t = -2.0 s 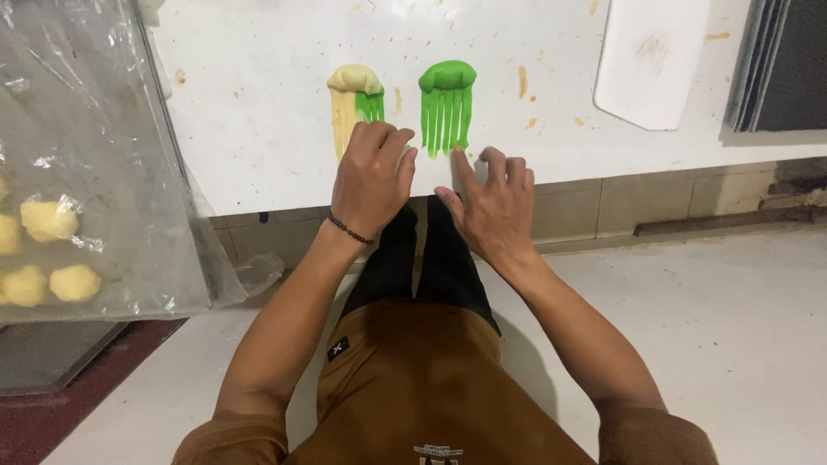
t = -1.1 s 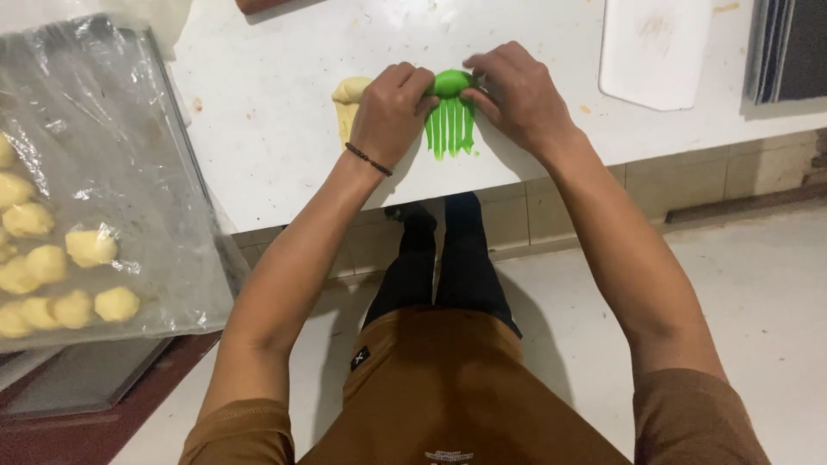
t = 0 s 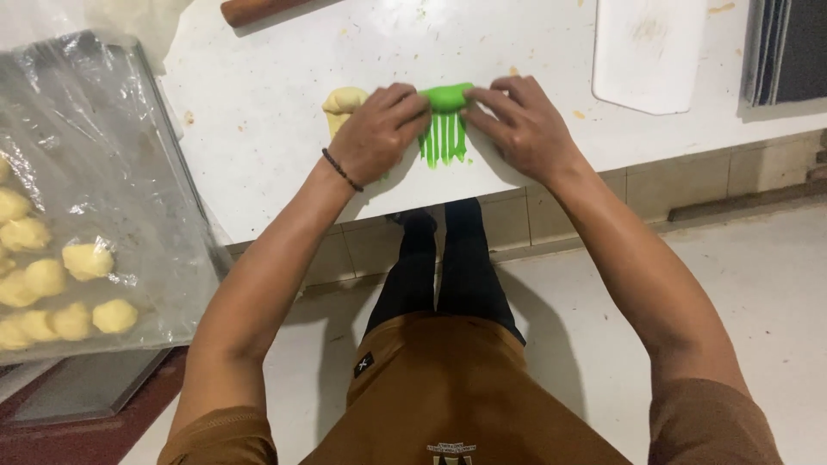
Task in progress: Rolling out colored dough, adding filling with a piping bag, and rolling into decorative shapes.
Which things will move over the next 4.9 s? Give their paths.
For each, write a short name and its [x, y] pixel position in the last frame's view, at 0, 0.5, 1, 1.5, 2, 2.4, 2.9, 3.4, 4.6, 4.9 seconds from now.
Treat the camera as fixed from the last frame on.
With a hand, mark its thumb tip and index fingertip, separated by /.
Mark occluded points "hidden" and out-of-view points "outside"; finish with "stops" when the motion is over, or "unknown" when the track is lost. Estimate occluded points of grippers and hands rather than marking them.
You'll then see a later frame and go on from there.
green dough piece: [445, 111] [440, 126] [442, 141] [443, 154] [438, 169] [455, 186] outside outside hidden hidden
left hand: [421, 117]/[429, 115] [420, 128]/[418, 118] [411, 144]/[397, 108] [413, 160]/[405, 128] [428, 180]/[424, 159] [390, 171]/[353, 127] [700, 37]/outside [733, 27]/outside [308, 137]/[297, 122] [332, 111]/[329, 99]
right hand: [476, 112]/[462, 108] [468, 128]/[470, 109] [471, 133]/[468, 123] [473, 154]/[481, 144] [442, 189]/[444, 160] [435, 185]/[453, 183] outside outside [443, 126]/[442, 105] [364, 109]/[367, 97]

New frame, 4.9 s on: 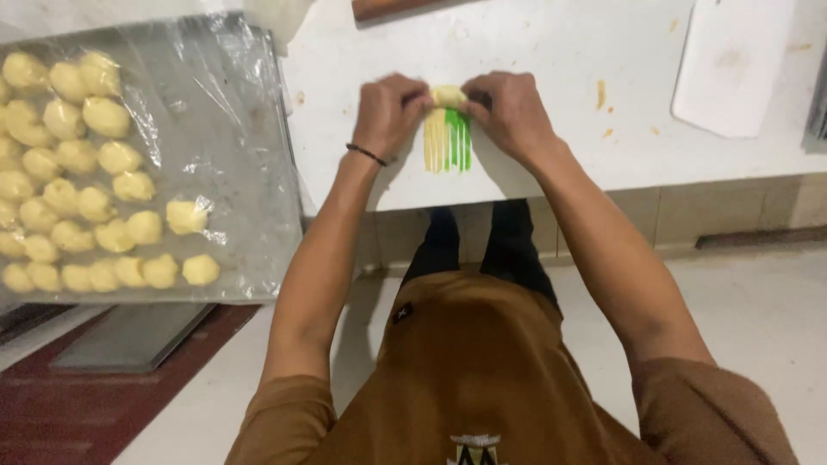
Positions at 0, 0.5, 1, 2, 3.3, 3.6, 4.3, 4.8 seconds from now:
yellow and green dough piece: [447, 114] [454, 109] [450, 118] [450, 140] [448, 175] [444, 175] [526, 166] outside
left hand: [429, 102]/[429, 92] [445, 119]/[448, 113] [440, 104]/[441, 101] [427, 146]/[425, 133] [431, 186]/[416, 152] [430, 192]/[414, 144] [390, 158]/[342, 107] outside/[818, 1]
right hand: [463, 103]/[466, 93] [470, 131]/[461, 114] [455, 109]/[464, 96] [471, 140]/[475, 134] [466, 187]/[479, 146] [459, 188]/[462, 137] [533, 166]/[512, 156] outside

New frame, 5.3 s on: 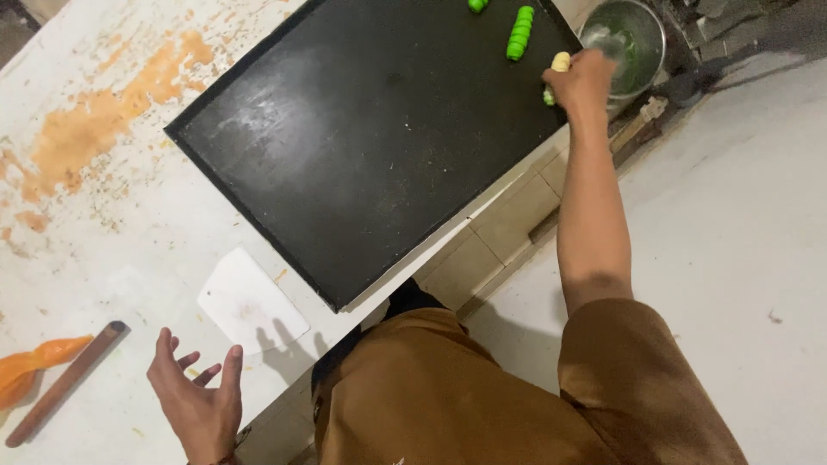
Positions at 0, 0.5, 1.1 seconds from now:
left hand: [230, 349]/[162, 334] [204, 398]/[128, 391] outside
right hand: [542, 77]/[565, 78] [555, 82]/[585, 51] [291, 371]/[298, 366]

